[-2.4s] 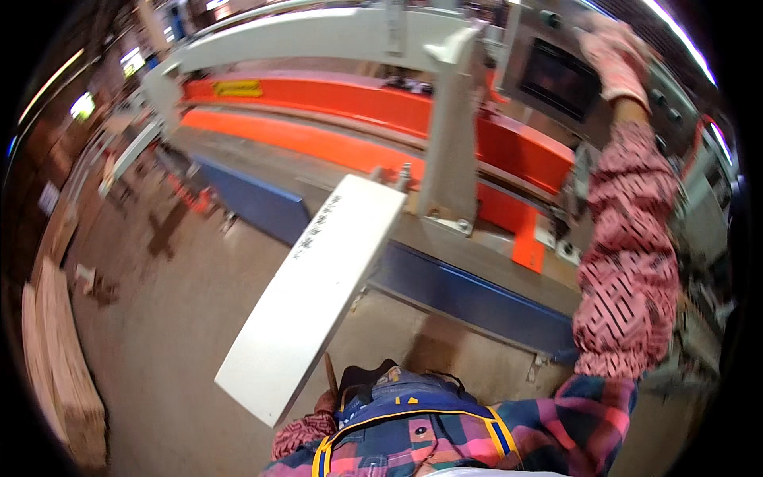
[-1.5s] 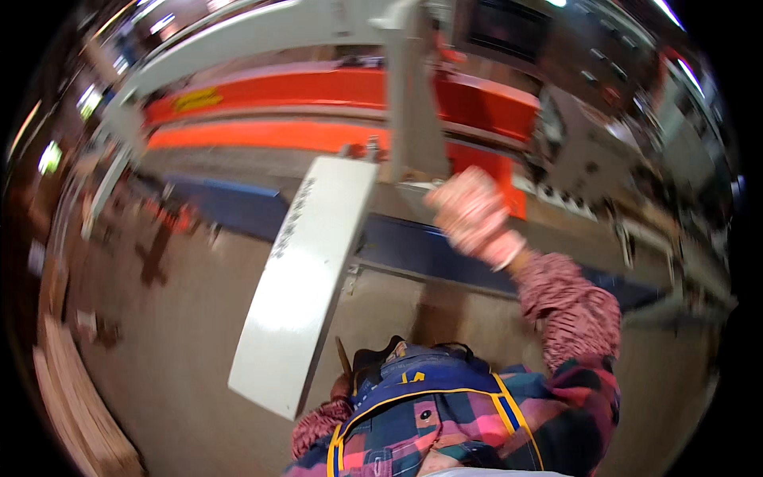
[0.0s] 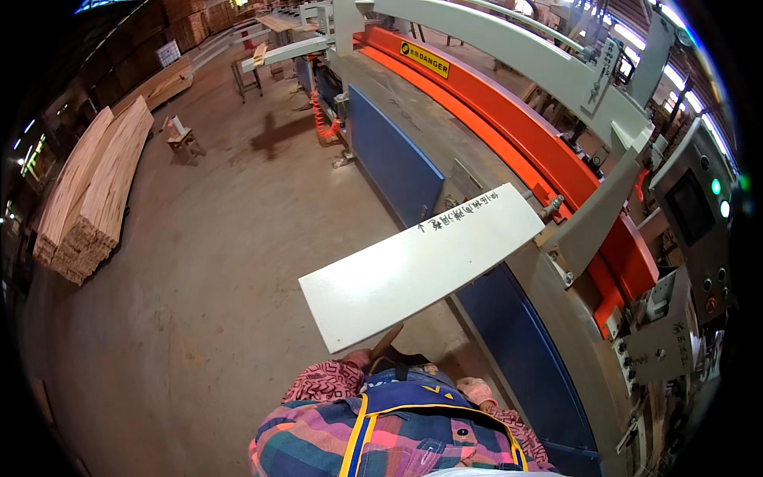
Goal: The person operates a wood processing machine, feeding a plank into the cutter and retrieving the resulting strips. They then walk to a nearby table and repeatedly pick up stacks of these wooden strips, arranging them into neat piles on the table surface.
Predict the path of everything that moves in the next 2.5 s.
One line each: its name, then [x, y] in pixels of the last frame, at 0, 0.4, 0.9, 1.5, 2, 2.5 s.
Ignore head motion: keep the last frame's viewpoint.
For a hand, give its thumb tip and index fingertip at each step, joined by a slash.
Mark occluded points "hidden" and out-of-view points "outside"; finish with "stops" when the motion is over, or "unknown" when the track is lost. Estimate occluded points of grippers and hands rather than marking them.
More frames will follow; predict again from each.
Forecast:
right hand: [458, 387]/[458, 383] [446, 384]/[448, 383] [442, 388]/[445, 386] stops

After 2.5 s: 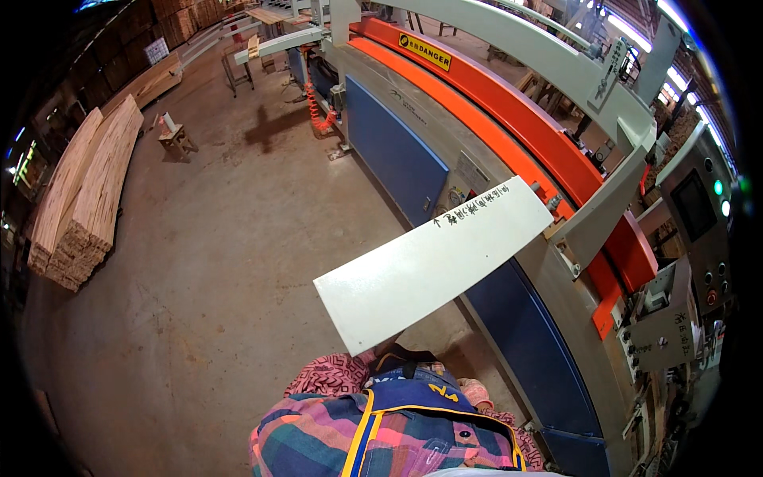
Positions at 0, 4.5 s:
right hand: [449, 386]/[454, 384] [615, 315]/[618, 311]

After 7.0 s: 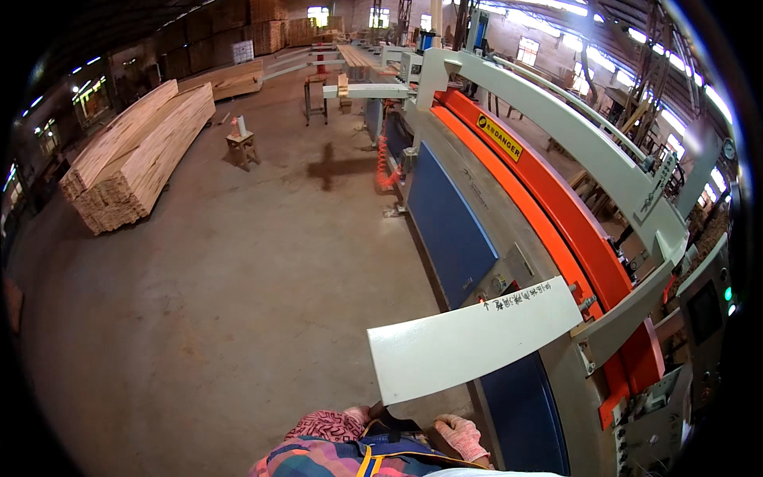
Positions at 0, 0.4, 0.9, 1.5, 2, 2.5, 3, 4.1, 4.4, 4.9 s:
wooden stick: [377, 409] [360, 415] [337, 418] [302, 409] [310, 410] [323, 416] [318, 413] [318, 415] [316, 414] [331, 417]
left hand: [376, 420]/[369, 416] [357, 438]/[351, 431] [329, 435]/[324, 430] [293, 425]/[289, 420] [299, 424]/[296, 419] [312, 429]/[307, 423] [308, 429]/[303, 422] [306, 432]/[303, 425] [306, 429]/[300, 421] [328, 430]/[331, 421]
right hand: [437, 424]/[439, 419] [420, 439]/[422, 433] [391, 455]/[396, 450] [327, 443]/[334, 440] [333, 452]/[338, 448] [342, 466]/[347, 463] [338, 464]/[343, 461] [338, 464]/[342, 460] [335, 464]/[340, 461] [346, 470]/[356, 464]

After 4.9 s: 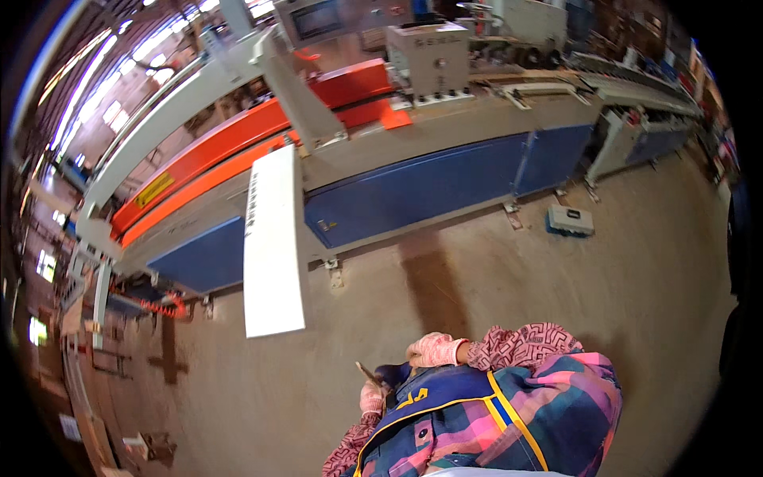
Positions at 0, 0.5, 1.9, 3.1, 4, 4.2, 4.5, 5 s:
wooden stick: [373, 379] [369, 325] [418, 255] [450, 168] [435, 163] [431, 161] [427, 151] [422, 122]
left hand: [388, 381]/[380, 379] [414, 318]/[406, 298] [387, 326]/[382, 326] [476, 120]/[478, 122] [473, 106]/[478, 116] [475, 107]/[478, 119] [477, 111]/[481, 123] [517, 253]/[512, 255]
right hand: [413, 364]/[411, 355] [458, 328]/[455, 291] [476, 285]/[488, 274] [548, 201]/[552, 189] [546, 176]/[542, 175] [546, 178]/[541, 177] [557, 190]/[554, 191] [589, 251]/[586, 254]

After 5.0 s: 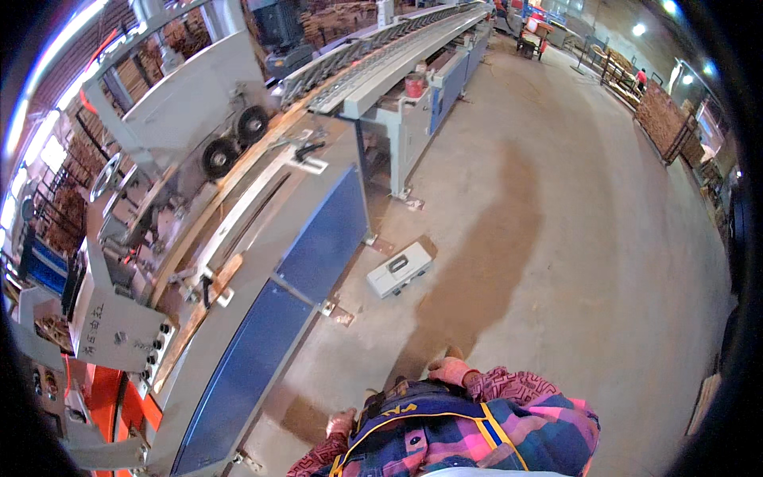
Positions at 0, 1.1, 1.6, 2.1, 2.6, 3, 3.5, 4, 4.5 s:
left hand: [352, 414]/[350, 412] [527, 200]/[520, 207] [537, 211]/[534, 218] [573, 207]/[568, 214] [600, 240]/[597, 249] [592, 147]/[587, 150] [586, 141]/[584, 141] [589, 130]/[590, 131] [589, 117]/[588, 117]
right hand: [429, 377]/[428, 372] [557, 214]/[556, 217] [560, 167]/[557, 169] [584, 180]/[580, 182] [600, 168]/[597, 170] [606, 143]/[603, 145] [613, 180]/[611, 181] [612, 149]/[612, 150] [613, 134]/[612, 136]

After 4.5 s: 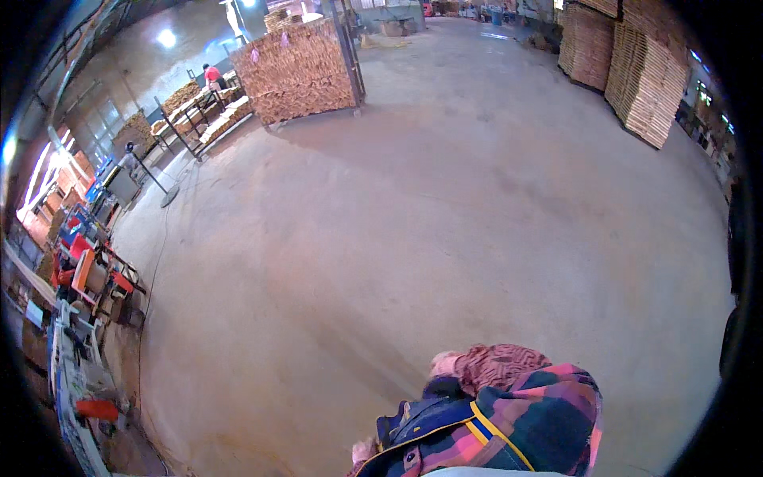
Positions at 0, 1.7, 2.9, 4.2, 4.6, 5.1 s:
left hand: [375, 441]/[370, 441] [197, 252]/[199, 255] [165, 228]/[164, 230] [130, 234]/[131, 237] [106, 238]/[107, 241] [112, 258]/[114, 259]
right hand: [431, 377]/[430, 373] [224, 210]/[227, 211] [169, 184]/[172, 186] [118, 217]/[119, 219] [121, 220]/[123, 221] [87, 257]/[88, 260]

